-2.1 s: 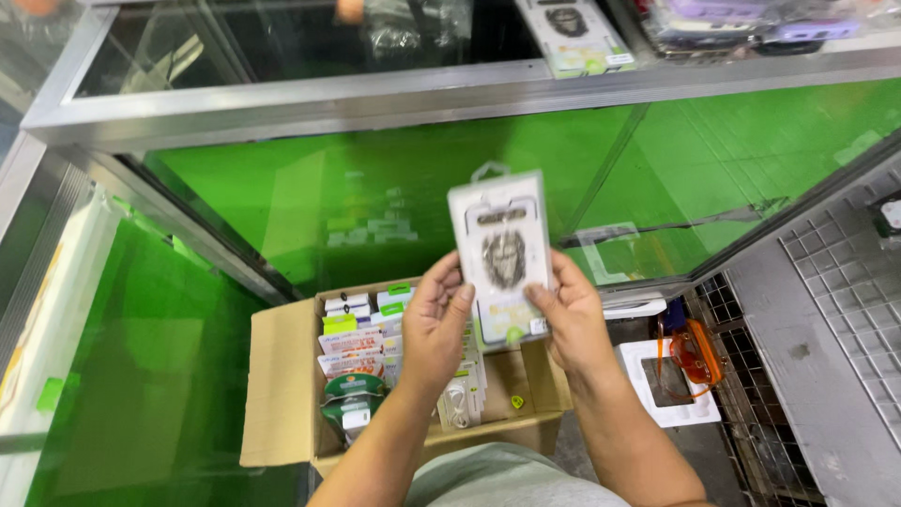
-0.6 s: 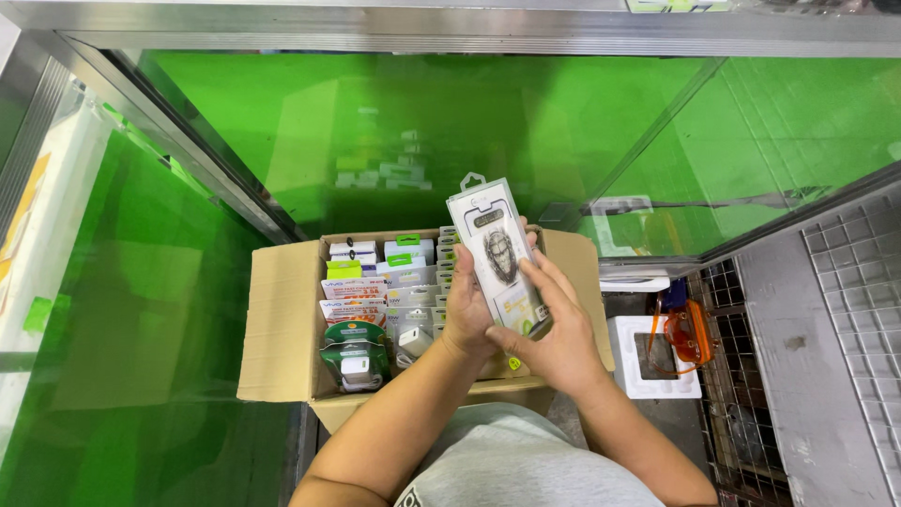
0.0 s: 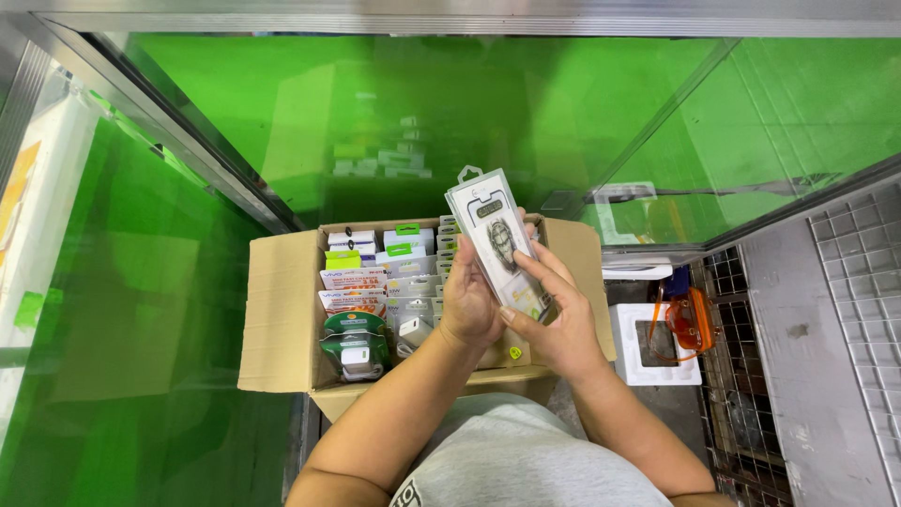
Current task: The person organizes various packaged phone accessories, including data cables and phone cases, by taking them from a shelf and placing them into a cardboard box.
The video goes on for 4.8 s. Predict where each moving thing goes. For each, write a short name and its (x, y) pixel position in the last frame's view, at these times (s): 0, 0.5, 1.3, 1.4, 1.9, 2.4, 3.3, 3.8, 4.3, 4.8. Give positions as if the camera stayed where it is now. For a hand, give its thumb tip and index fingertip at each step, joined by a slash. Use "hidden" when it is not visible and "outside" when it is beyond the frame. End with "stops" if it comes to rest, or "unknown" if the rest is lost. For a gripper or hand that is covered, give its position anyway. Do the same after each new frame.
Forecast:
bunch of white screen protector packs with ape print: (501, 248) (502, 245) (485, 257) (482, 256) (472, 253) (480, 259) (475, 262) (486, 276) (492, 280) (506, 291)
left hand: (456, 236)/(507, 211) (457, 236)/(505, 214) (410, 194)/(450, 180) (403, 193)/(445, 177) (372, 200)/(409, 183) (380, 233)/(382, 193) (398, 239)/(388, 231) (422, 263)/(416, 245) (433, 278)/(427, 260) (474, 293)/(475, 275)
right hand: (506, 313)/(515, 256) (499, 319)/(504, 268) (505, 310)/(519, 261) (535, 291)/(534, 255) (542, 310)/(549, 270) (555, 294)/(569, 263) (566, 281)/(570, 248) (578, 275)/(586, 232) (591, 270)/(585, 248) (549, 284)/(551, 256)

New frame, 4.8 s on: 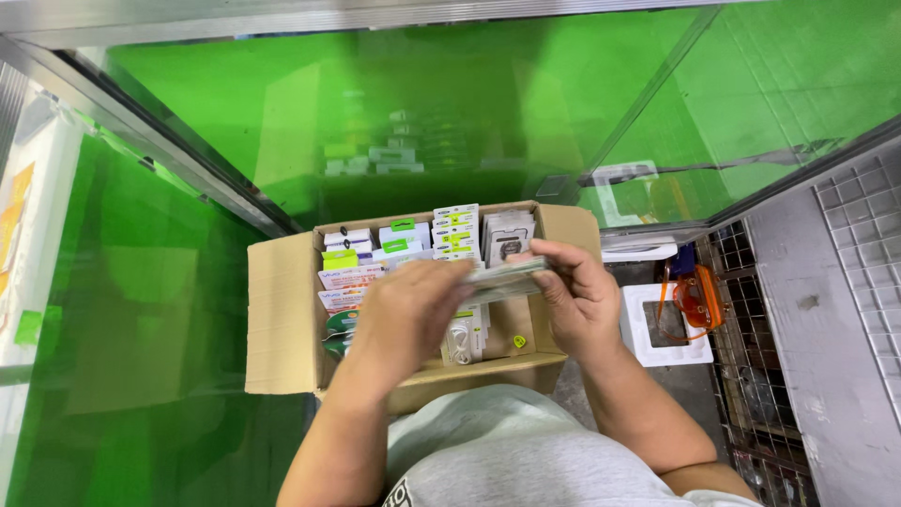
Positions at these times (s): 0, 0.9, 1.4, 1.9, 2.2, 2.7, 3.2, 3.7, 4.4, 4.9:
bunch of white screen protector packs with ape print: (496, 282) (502, 296) (507, 312) (509, 311) (511, 306) (508, 303) (448, 239) (473, 289) (439, 231) (442, 238)
left hand: (462, 286)/(462, 268) (470, 259)/(464, 226) (476, 259)/(477, 245) (482, 263)/(483, 254) (482, 274)/(485, 253) (471, 258)/(478, 245) (481, 247)/(396, 208) (475, 291)/(469, 218) (449, 256)/(386, 205) (484, 266)/(403, 208)
right hand: (539, 273)/(540, 244) (543, 266)/(544, 233) (544, 261)/(538, 240) (544, 261)/(541, 241) (544, 264)/(541, 252) (536, 264)/(535, 244) (496, 290)/(493, 272) (541, 261)/(524, 226) (500, 278)/(494, 273) (502, 299)/(470, 282)

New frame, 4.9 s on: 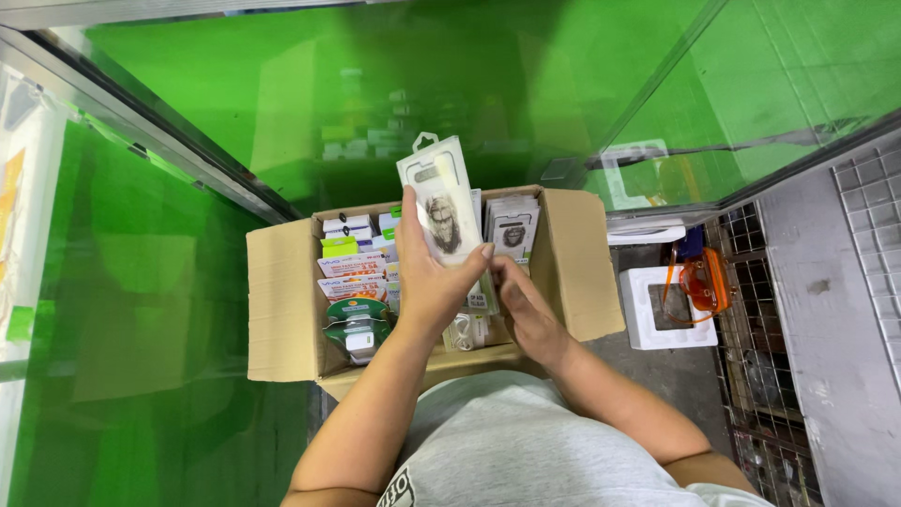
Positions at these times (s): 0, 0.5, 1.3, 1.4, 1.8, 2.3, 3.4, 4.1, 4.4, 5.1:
bunch of white screen protector packs with ape print: (443, 221) (464, 226) (453, 224) (454, 222) (440, 216) (469, 194) (499, 267) (510, 255) (478, 222) (518, 260)
left hand: (488, 251)/(403, 190) (465, 251)/(421, 193) (506, 241)/(415, 193) (504, 239)/(414, 192) (486, 224)/(401, 191) (461, 265)/(455, 233) (471, 215)/(471, 196) (491, 282)/(482, 247) (472, 270)/(452, 225) (501, 257)/(501, 238)
right hand: (506, 286)/(472, 268) (510, 272)/(485, 247) (515, 280)/(492, 249) (517, 282)/(490, 253) (493, 296)/(487, 284) (524, 259)/(513, 246) (525, 199)/(521, 199) (539, 200)/(536, 205) (516, 275)/(511, 266) (547, 231)/(546, 213)

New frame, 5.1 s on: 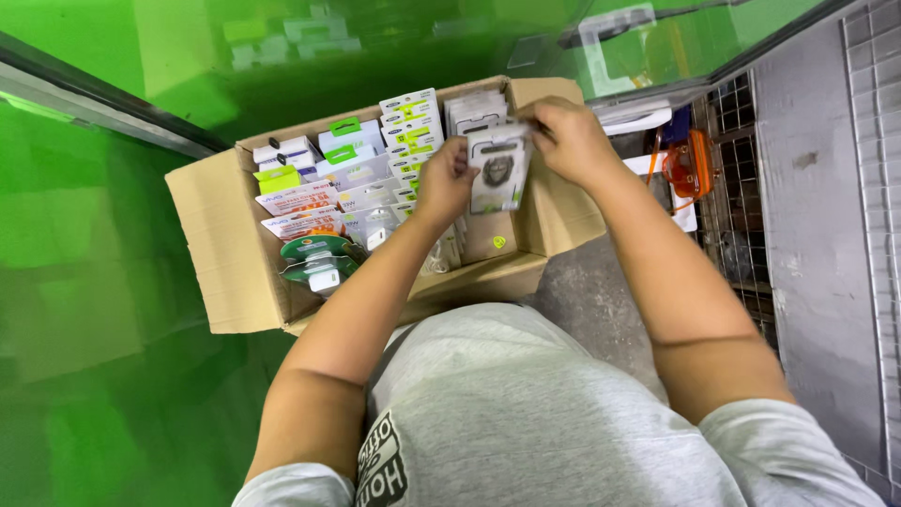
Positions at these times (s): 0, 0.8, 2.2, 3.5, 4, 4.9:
bunch of white screen protector packs with ape print: (497, 172) (483, 145) (485, 143) (485, 143) hidden hidden
white screen protector pack with ape print: hidden hidden outside (378, 95) (509, 129) (490, 149)
left hand: (478, 169)/(476, 147) (461, 136)/(462, 136) outside (300, 98)/(424, 32) (487, 135)/(473, 90) (461, 136)/(466, 134)
right hand: (527, 135)/(525, 112) (509, 129)/(503, 120) outside (408, 249)/(404, 197) (550, 89)/(552, 60) (511, 133)/(508, 124)

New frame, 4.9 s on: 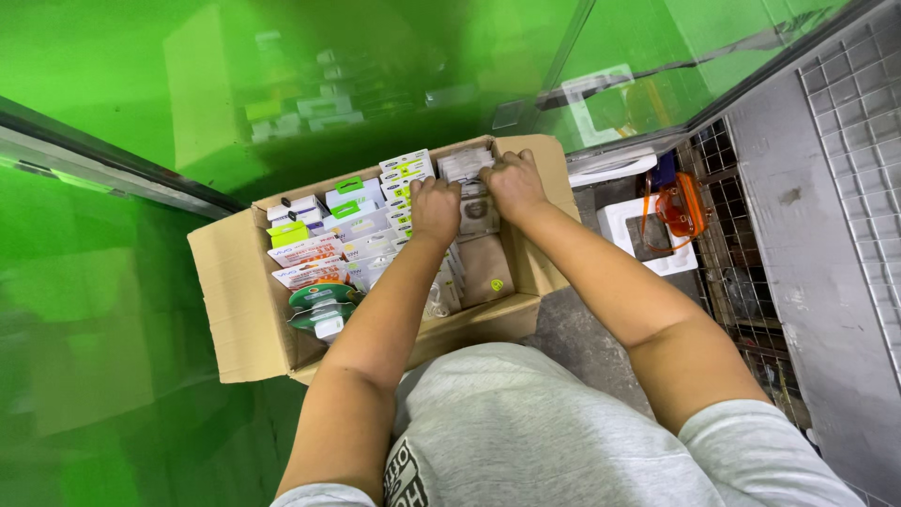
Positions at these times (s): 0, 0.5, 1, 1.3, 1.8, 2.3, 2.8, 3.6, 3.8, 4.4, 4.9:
blue printed phone case in plastic bag: outside outside outside outside outside outside outside outside outside (387, 21) (395, 75)
left hand: (449, 197)/(454, 195) (454, 192)/(454, 193) (470, 161)/(471, 151) outside outside outside outside outside outside (381, 74)/(363, 9) (397, 125)/(370, 83)
right hand: (494, 192)/(490, 183) (496, 181)/(491, 176) (499, 160)/(498, 153) outside outside outside outside outside outside (501, 161)/(527, 124) (497, 152)/(486, 124)

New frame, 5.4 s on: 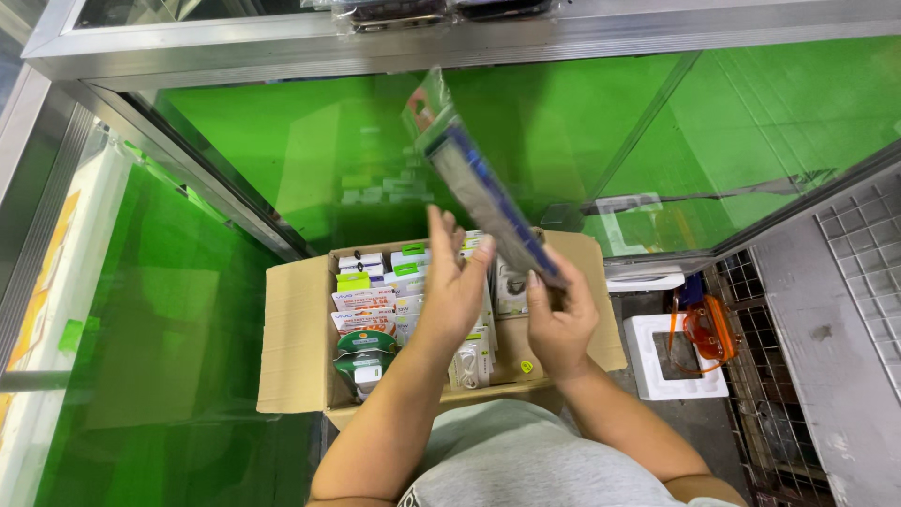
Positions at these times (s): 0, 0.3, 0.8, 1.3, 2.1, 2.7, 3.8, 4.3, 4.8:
blue printed phone case in plastic bag: (489, 197) (452, 207) (491, 236) (531, 276) (527, 295) (509, 324) (528, 316) stops
black phone case with gold J in plastic bag: outside outside outside outside outside outside outside outside (467, 100)
left hand: (486, 240)/(441, 206) (485, 255)/(498, 239) (498, 293)/(494, 261) (507, 319)/(510, 306) (501, 325)/(497, 296) (476, 321)/(476, 307) outside outside (436, 196)/(406, 162)
right hand: (532, 275)/(545, 245) (502, 298)/(499, 275) (529, 288)/(534, 268) (576, 270)/(597, 224) (548, 286)/(553, 275) (533, 308)/(524, 300) (545, 1)/outside (407, 53)/outside (501, 209)/(508, 169)

